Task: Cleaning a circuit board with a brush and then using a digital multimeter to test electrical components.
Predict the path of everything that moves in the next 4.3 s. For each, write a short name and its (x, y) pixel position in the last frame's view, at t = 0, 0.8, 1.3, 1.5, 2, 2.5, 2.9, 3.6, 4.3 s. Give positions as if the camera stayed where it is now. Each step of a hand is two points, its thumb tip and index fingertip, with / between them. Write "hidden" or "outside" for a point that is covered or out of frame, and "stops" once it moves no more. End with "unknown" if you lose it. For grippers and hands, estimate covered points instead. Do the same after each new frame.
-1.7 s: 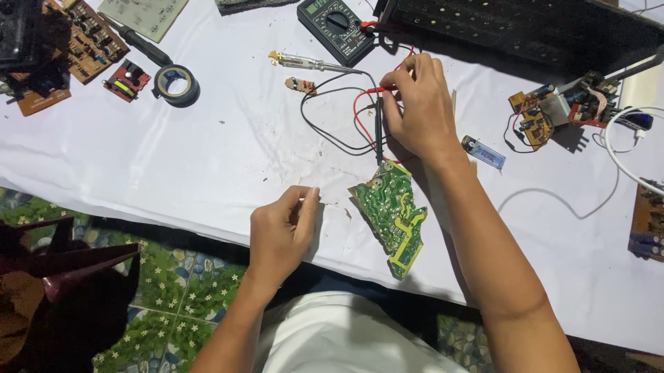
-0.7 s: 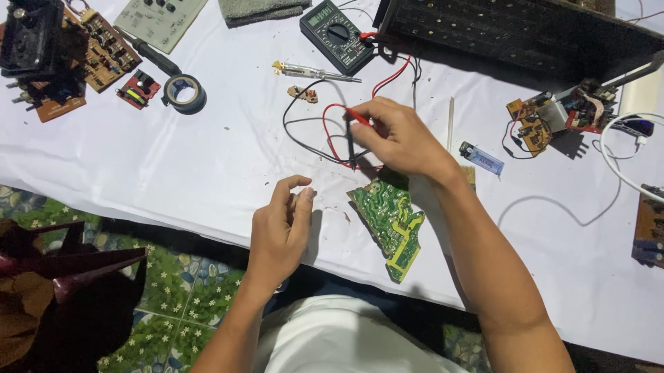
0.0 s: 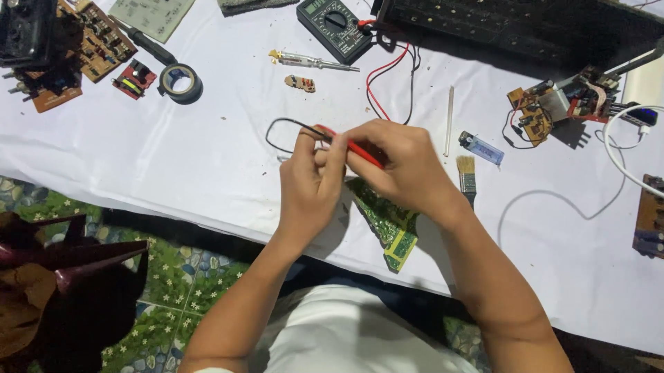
red multimeter probe: (364, 154) (453, 149) (448, 167) (435, 170) (426, 204) (422, 228) (485, 203) (473, 192) (453, 184)
black multimeter probe: (325, 136) (328, 165) (315, 167) (318, 166) (309, 172) (309, 177) (315, 183) (317, 188) (310, 191)
left hand: (339, 142)/(335, 145) (310, 141)/(321, 152) (294, 147)/(305, 157) (295, 145)/(308, 156) (285, 147)/(293, 165) (284, 151)/(291, 167) (296, 156)/(303, 172) (299, 160)/(307, 175) (287, 160)/(298, 176)
right hand: (343, 151)/(341, 141) (467, 123)/(460, 135) (462, 177)/(449, 169) (421, 193)/(416, 184) (398, 232)/(413, 229) (395, 232)/(416, 246) (467, 210)/(472, 214) (475, 203)/(463, 196) (409, 239)/(437, 193)

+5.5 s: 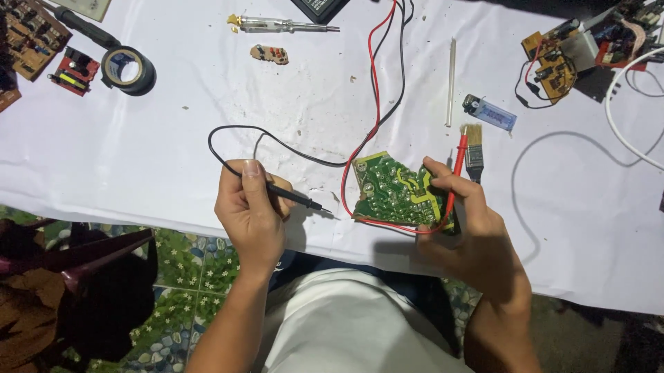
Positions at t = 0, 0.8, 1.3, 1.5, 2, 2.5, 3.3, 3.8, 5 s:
red multimeter probe: (458, 167) (353, 270) (394, 228) (412, 210) (463, 158) (416, 178) (579, 216) (493, 198) (406, 176)
black multimeter probe: (287, 194) (296, 187) (275, 190) (276, 188) (299, 167) (309, 164) (301, 165) (307, 164) (320, 168)
left hand: (248, 166)/(266, 186) (264, 161)/(276, 174) (238, 164)/(257, 178) (238, 160)/(258, 176) (265, 148)/(278, 156) (289, 147)/(299, 155) (276, 151)/(285, 155) (284, 147)/(291, 154) (304, 153)/(312, 160)
right hand: (422, 231)/(436, 184) (317, 304)/(345, 306) unknown

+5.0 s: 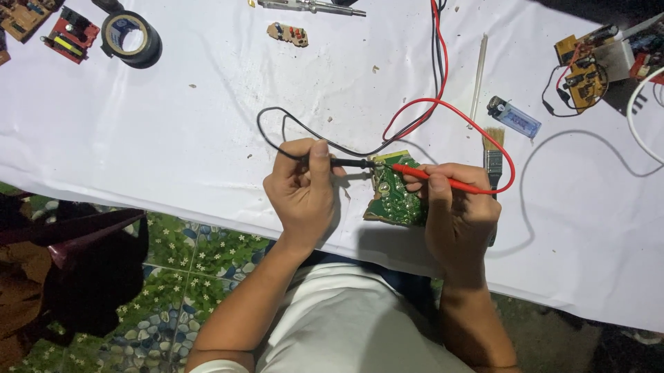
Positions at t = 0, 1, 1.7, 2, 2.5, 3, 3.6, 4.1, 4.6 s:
red multimeter probe: (427, 177) (427, 175) (426, 174) (426, 174) (428, 175) (427, 174) (430, 174) (471, 179) (460, 181)
black multimeter probe: (338, 162) (336, 161) (336, 161) (334, 165) (333, 163) (332, 161) (333, 161) (339, 167) (354, 168)
left hand: (322, 144)/(330, 153) (317, 146)/(326, 155) (319, 146)/(329, 155) (347, 147)/(349, 160) (343, 145)/(348, 155) (341, 144)/(347, 154) (342, 143)/(347, 155) (348, 148)/(354, 160) (366, 152)/(370, 164)
right hand: (442, 177)/(434, 173) (439, 174)/(432, 169) (437, 173)/(428, 168) (434, 173)/(427, 169) (444, 175)/(434, 172) (443, 176)/(436, 171) (444, 175)/(436, 170) (487, 182)/(478, 175) (469, 180)/(462, 176)

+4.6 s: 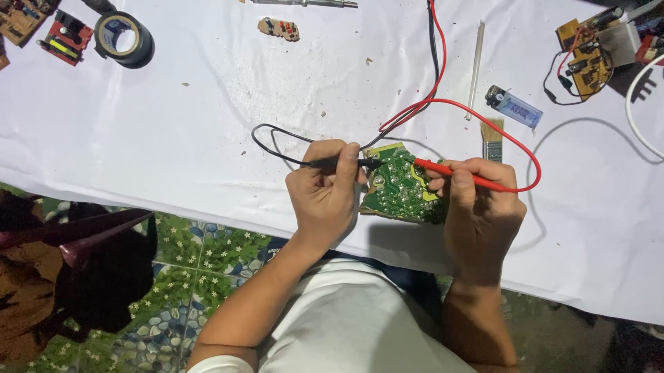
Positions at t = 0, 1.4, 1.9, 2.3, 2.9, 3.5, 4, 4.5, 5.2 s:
red multimeter probe: (454, 173) (457, 179) (458, 185) (451, 189) (447, 183) (447, 181) (449, 173) (449, 173) (443, 180)
black multimeter probe: (344, 163) (357, 167) (355, 172) (351, 175) (348, 171) (349, 171) (346, 163) (348, 161) (343, 168)
left hand: (356, 146)/(361, 158) (371, 152)/(373, 162) (368, 156)/(370, 167) (364, 159)/(366, 170) (358, 156)/(363, 165) (359, 155)/(364, 164) (357, 146)/(362, 156) (358, 146)/(361, 155) (354, 152)/(359, 161)
right hand: (463, 172)/(457, 169) (471, 177)/(461, 174) (474, 184)/(464, 182) (468, 192)/(460, 186) (468, 187)/(459, 181) (469, 183)/(461, 178) (465, 176)/(457, 167) (460, 175)/(451, 167) (453, 184)/(447, 177)

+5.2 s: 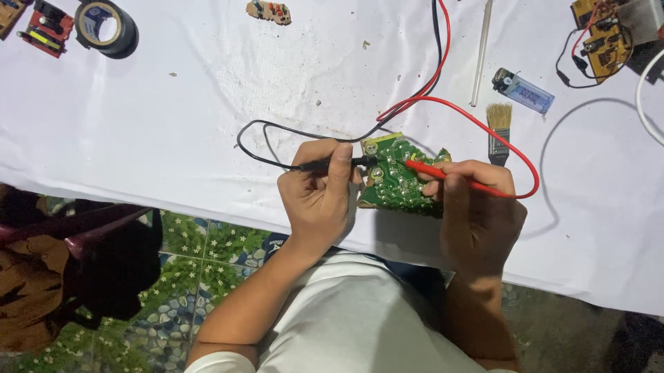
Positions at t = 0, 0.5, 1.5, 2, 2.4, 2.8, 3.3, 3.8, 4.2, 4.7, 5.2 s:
red multimeter probe: (444, 174) (438, 177) (464, 174) (461, 173) (460, 172) (461, 182) (461, 186) (458, 184) (463, 192) stops
black multimeter probe: (337, 163) (329, 173) (348, 166) (353, 161) (353, 162) (352, 168) (354, 171) (356, 170) (356, 177) stops
left hand: (349, 145)/(355, 155) (338, 154)/(344, 165) (357, 153)/(360, 156) (362, 149)/(367, 154) (363, 150)/(366, 153) (360, 155)/(365, 164) (364, 159)/(372, 174) (367, 159)/(375, 178) (367, 166)/(374, 179) (369, 168)/(375, 189) (371, 168)/(378, 192)
right hand: (454, 178)/(449, 171) (453, 181)/(446, 173) (478, 172)/(472, 168) (475, 172)/(466, 168) (472, 171)/(467, 166) (476, 179)/(472, 179) (475, 183)/(473, 183) (474, 181)/(472, 178) (478, 189)/(474, 188) stops

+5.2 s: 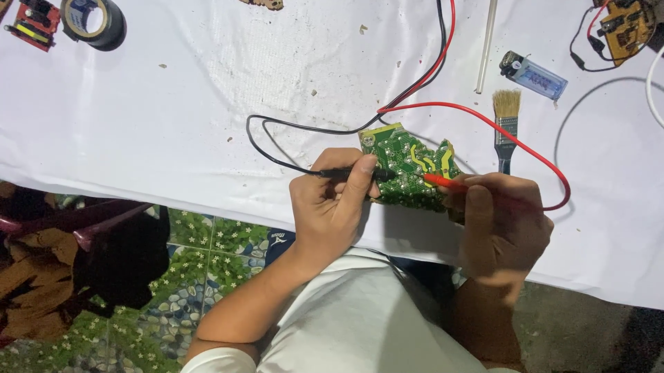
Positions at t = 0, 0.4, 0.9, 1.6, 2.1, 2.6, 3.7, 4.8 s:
red multimeter probe: (466, 188) (465, 200) (462, 199) (466, 199) (465, 198) (466, 199) (443, 204) (437, 201)
black multimeter probe: (355, 173) (354, 184) (354, 183) (356, 183) (357, 184) (357, 185) (334, 194) (319, 188)
left hand: (367, 163)/(375, 188) (366, 174)/(370, 187) (367, 171)/(372, 200) (369, 173)/(375, 202) (369, 174)/(378, 206) (369, 174)/(376, 195) (344, 183)/(349, 192) (327, 177)/(336, 185)
right hand: (480, 187)/(475, 183) (480, 198)/(475, 193) (476, 196)/(471, 191) (480, 197)/(475, 194) (481, 197)/(475, 191) (479, 196)/(476, 192) (456, 206)/(450, 198) (447, 205)/(445, 194)

